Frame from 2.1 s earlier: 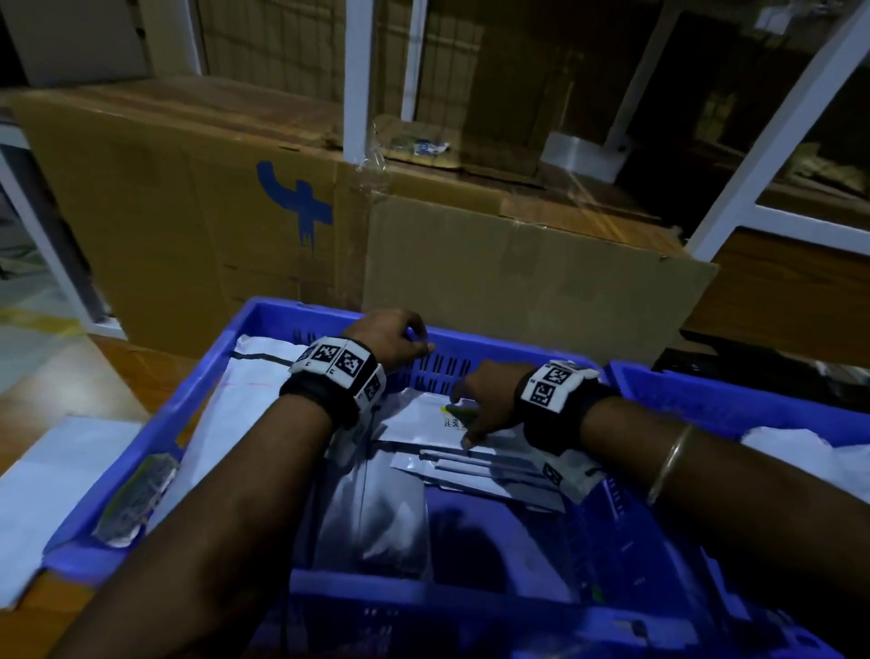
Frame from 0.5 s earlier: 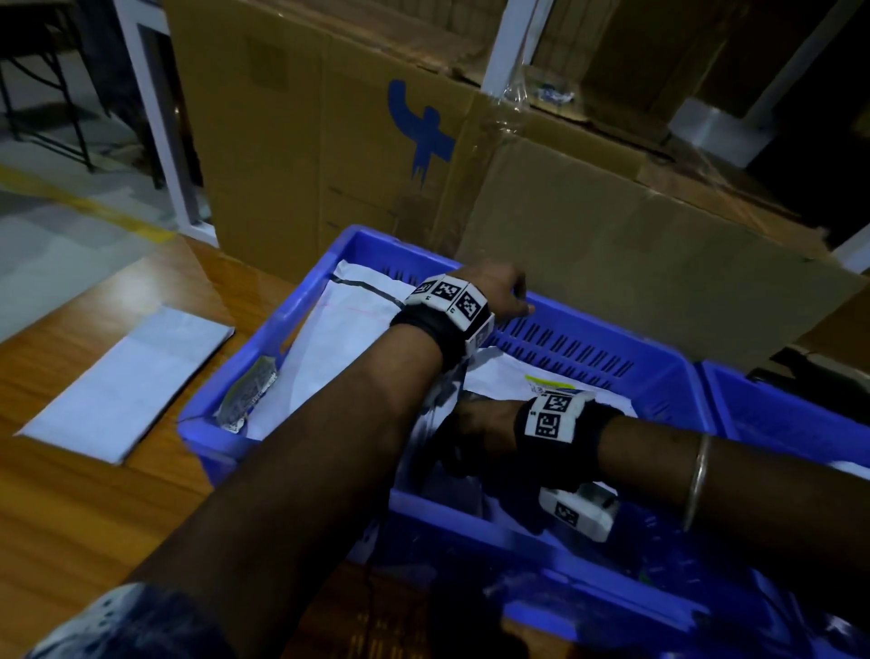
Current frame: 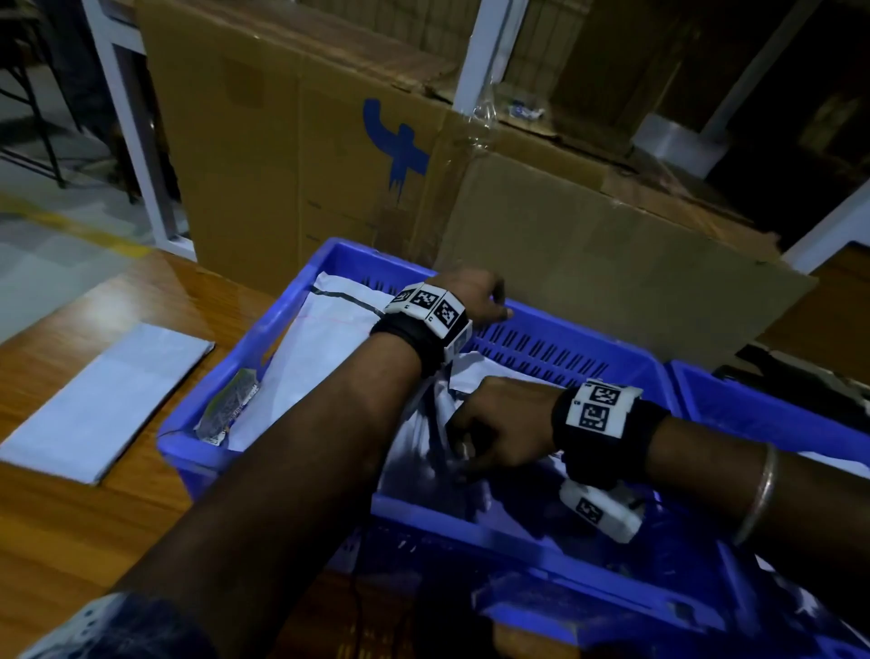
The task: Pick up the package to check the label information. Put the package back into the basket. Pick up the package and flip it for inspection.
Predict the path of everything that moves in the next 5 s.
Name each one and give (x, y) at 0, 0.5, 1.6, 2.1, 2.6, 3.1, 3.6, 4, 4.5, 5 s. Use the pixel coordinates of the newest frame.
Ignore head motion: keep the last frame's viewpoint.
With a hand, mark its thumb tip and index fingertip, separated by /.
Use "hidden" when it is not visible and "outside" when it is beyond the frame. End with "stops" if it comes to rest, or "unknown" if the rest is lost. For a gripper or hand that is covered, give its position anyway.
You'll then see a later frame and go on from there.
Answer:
white package with white barcode label: (451, 438) (494, 417) (537, 377) (523, 372) (538, 359) (542, 346) (563, 328) (589, 304) (587, 298) (572, 305)
left hand: (513, 307)/(499, 300) (514, 317)/(499, 310) (537, 341)/(525, 339) (529, 339)/(512, 326) (511, 301)/(491, 304) (498, 268)/(486, 282) (497, 250)/(495, 261) (518, 261)/(514, 268) (507, 273)/(498, 276) (519, 271)/(515, 261)
right hand: (450, 472)/(454, 451) (544, 388)/(538, 382) (587, 355)/(585, 334) (539, 373)/(534, 348) (562, 359)/(568, 334) (580, 346)/(584, 327) (617, 319)/(618, 308) (647, 302)/(648, 292) (643, 298)/(659, 279) (631, 300)/(642, 283)

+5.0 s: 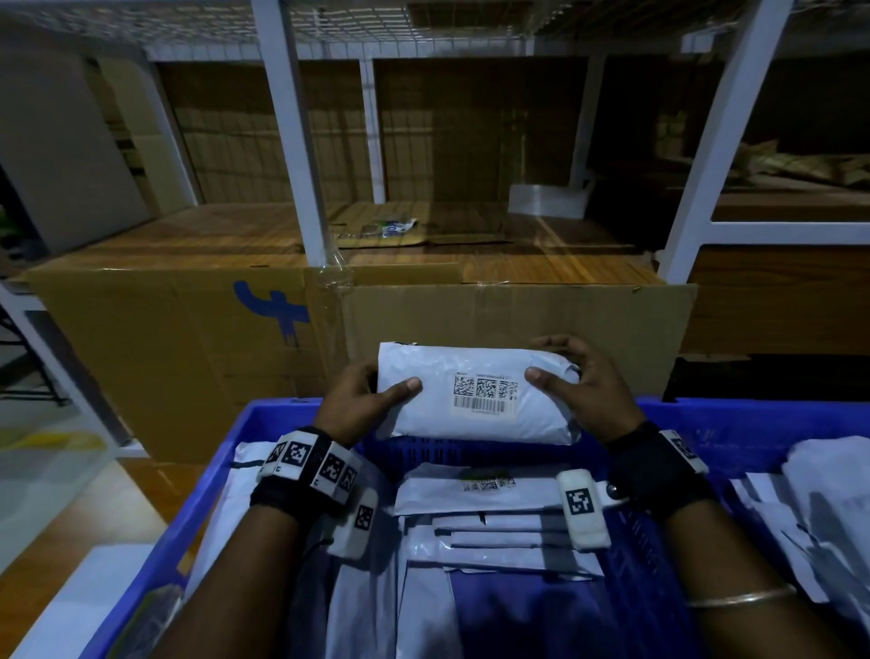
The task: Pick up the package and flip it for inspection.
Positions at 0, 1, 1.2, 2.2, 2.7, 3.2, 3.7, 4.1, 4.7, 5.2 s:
white package with white barcode label: (477, 393) (438, 368) (437, 369) (435, 371) (442, 381) (458, 411) (473, 396) (459, 389) (465, 419) (474, 423)
left hand: (415, 380)/(413, 369) (369, 359)/(367, 345) (370, 356)/(365, 344) (365, 361)/(364, 347) (371, 363)/(371, 348) (409, 368)/(411, 357) (425, 365)/(400, 323) (431, 371)/(434, 367) (450, 392)/(456, 378) (427, 397)/(419, 403)
right hand: (529, 368)/(535, 348) (527, 401)/(531, 352) (534, 408)/(535, 357) (538, 415)/(537, 381) (525, 401)/(533, 403) (505, 393)/(510, 352) (495, 375)/(501, 345) (493, 379)/(526, 308) (485, 407)/(485, 332) (510, 411)/(522, 372)

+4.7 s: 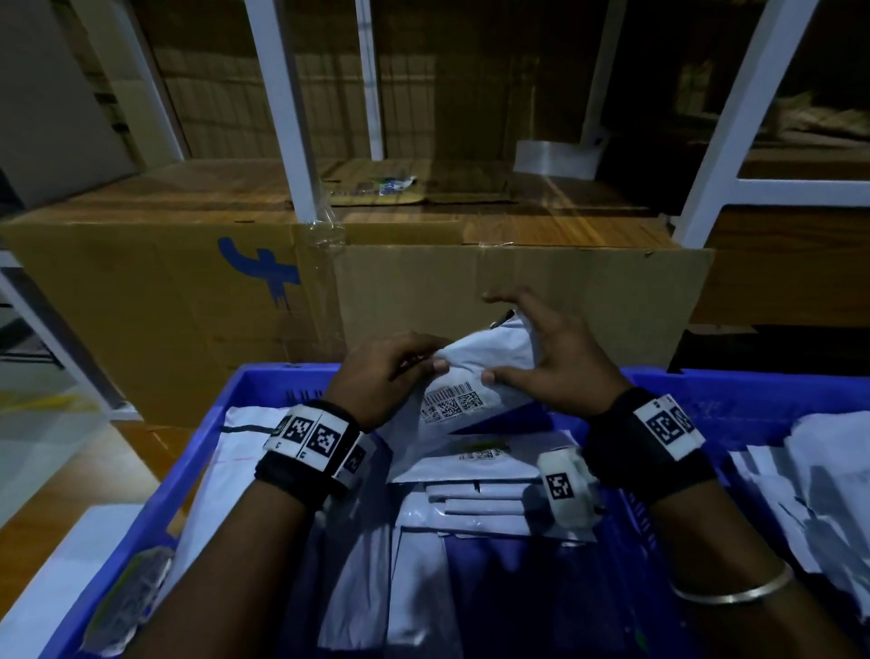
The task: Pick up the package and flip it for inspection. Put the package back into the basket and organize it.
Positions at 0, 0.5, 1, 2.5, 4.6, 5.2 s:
white package with white barcode label: (462, 387) (471, 393) (463, 426) (454, 459) (515, 450) (515, 450)
white package with yellow-edged label: (421, 587) (421, 587) (421, 587) (421, 587) (404, 578) (413, 573)
left hand: (447, 358)/(454, 344) (424, 364)/(415, 370) (437, 381)/(423, 392) (433, 389)/(426, 376) (434, 382)/(426, 382) (436, 390)/(426, 391)
right hand: (483, 374)/(485, 295) (509, 380)/(523, 340) (480, 392)/(476, 379) (501, 475)/(487, 436) (452, 607)/(425, 591) (447, 559)/(430, 553)

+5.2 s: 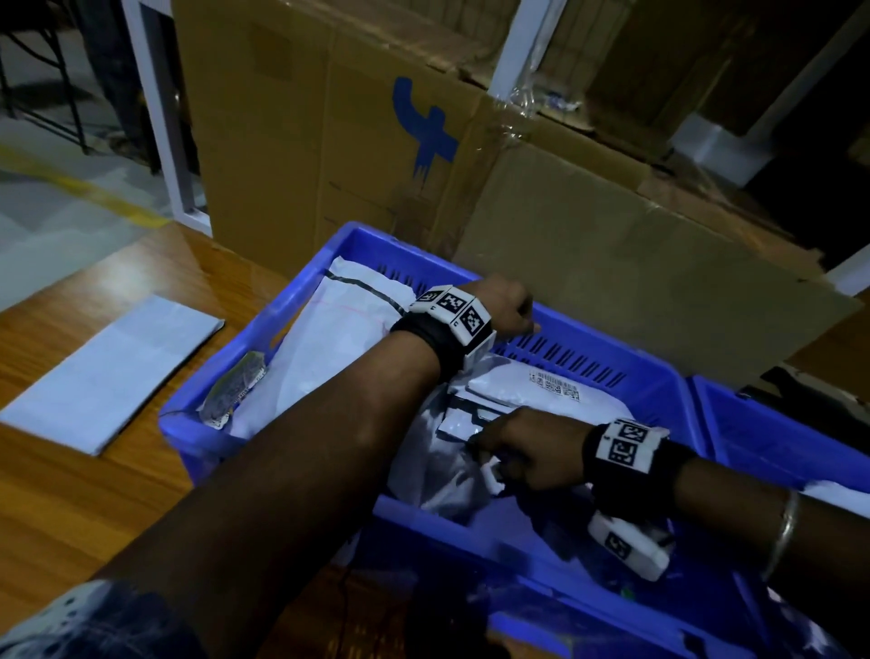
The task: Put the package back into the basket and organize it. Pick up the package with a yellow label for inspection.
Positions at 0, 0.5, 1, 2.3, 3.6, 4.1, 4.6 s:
white package with yellow-edged label: (455, 469) (492, 419) (552, 357) (535, 364) (574, 319) (564, 311) (586, 320)
left hand: (539, 322)/(522, 319) (531, 316)/(514, 327) (552, 249)/(540, 295) (574, 282)/(568, 278) (555, 270)/(544, 268) (541, 241)/(529, 215) (547, 264)/(545, 250)
right hand: (494, 469)/(475, 459) (545, 405)/(538, 394) (624, 328)/(604, 308) (606, 315)/(607, 311) (605, 318)/(610, 300) (584, 344)/(595, 316) (622, 330)/(621, 319)

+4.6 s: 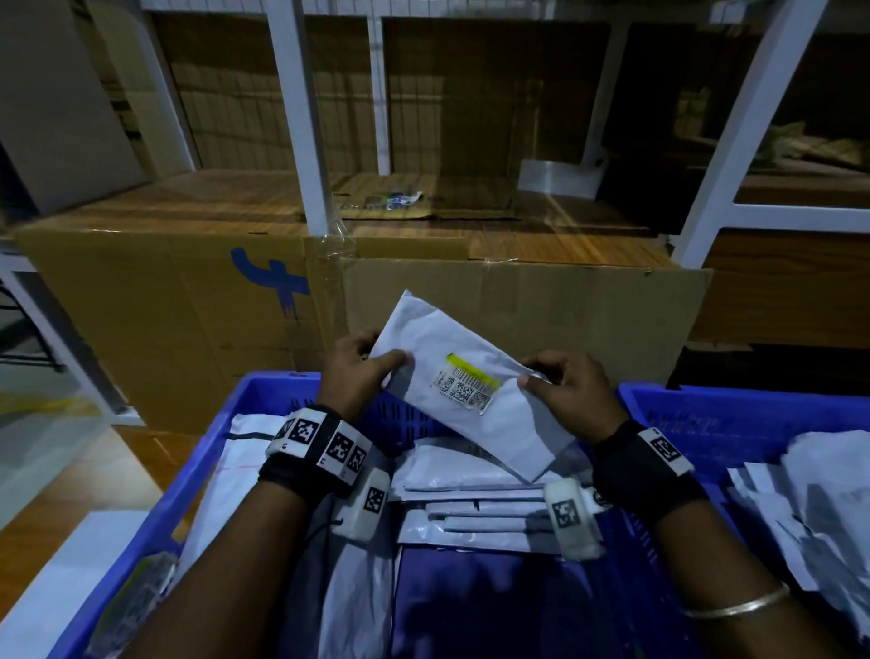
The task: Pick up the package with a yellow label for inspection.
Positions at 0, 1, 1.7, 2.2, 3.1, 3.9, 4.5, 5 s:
white package with yellow-edged label: (470, 387) (485, 444) (477, 459) (483, 466) (470, 466) (488, 475) stops
white package with black stripe and yellow label: (228, 489) (228, 489) (228, 489) (228, 489) (228, 489) (228, 489) (250, 524) (243, 524)
left hand: (411, 354)/(408, 340) (415, 403)/(397, 411) (419, 425)/(400, 405) (441, 463)/(439, 449) (451, 439)/(437, 440) (427, 380)/(414, 385) (263, 388)/(248, 407) (244, 389)/(234, 404)
right hand: (518, 377)/(515, 367) (533, 398)/(533, 385) (492, 490)/(467, 448) (514, 474)/(508, 446) (489, 479)/(497, 450) (453, 433)/(465, 437) (295, 449)/(318, 433) (274, 445)/(302, 431)

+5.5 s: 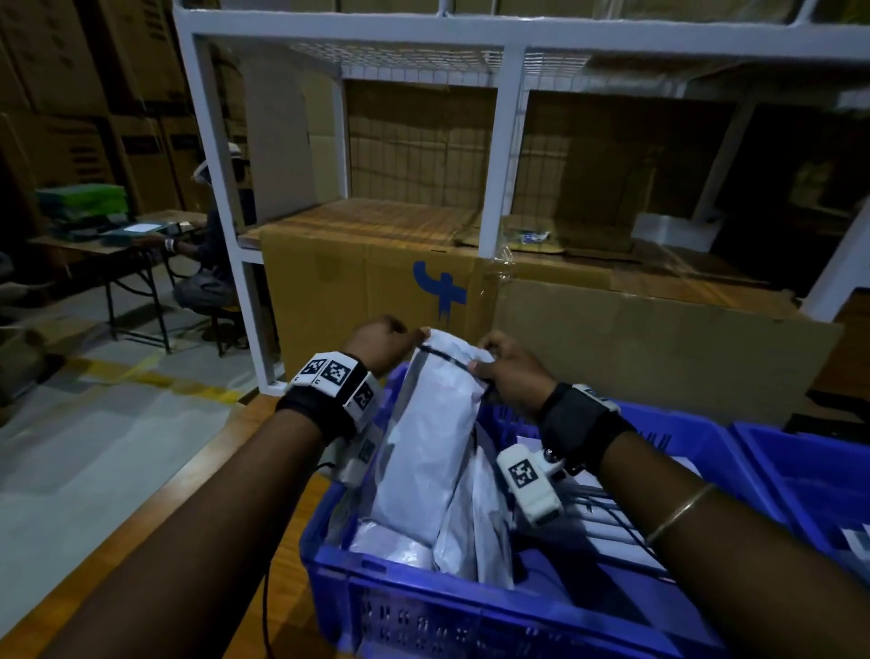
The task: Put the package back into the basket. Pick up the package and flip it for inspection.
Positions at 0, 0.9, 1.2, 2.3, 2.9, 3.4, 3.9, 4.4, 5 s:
white package with black stripe and yellow label: (428, 435) (582, 384) (602, 388) (609, 431) (594, 404) (607, 353) (610, 386) (609, 388) (601, 382)
left hand: (428, 327)/(408, 344) (581, 341)/(570, 349) (583, 349)/(578, 354) (578, 370)/(583, 373) (542, 322)/(563, 338) (547, 302)/(568, 338) (549, 381)/(562, 362) (556, 377)/(559, 346) (524, 323)/(524, 335)
right hand: (470, 366)/(480, 360) (585, 380)/(618, 335) (598, 384)/(607, 360) (635, 363)/(630, 373) (592, 416)/(591, 383) (613, 389)/(624, 363) (640, 375)/(624, 366) (641, 384)/(656, 363) (647, 386)/(660, 371)

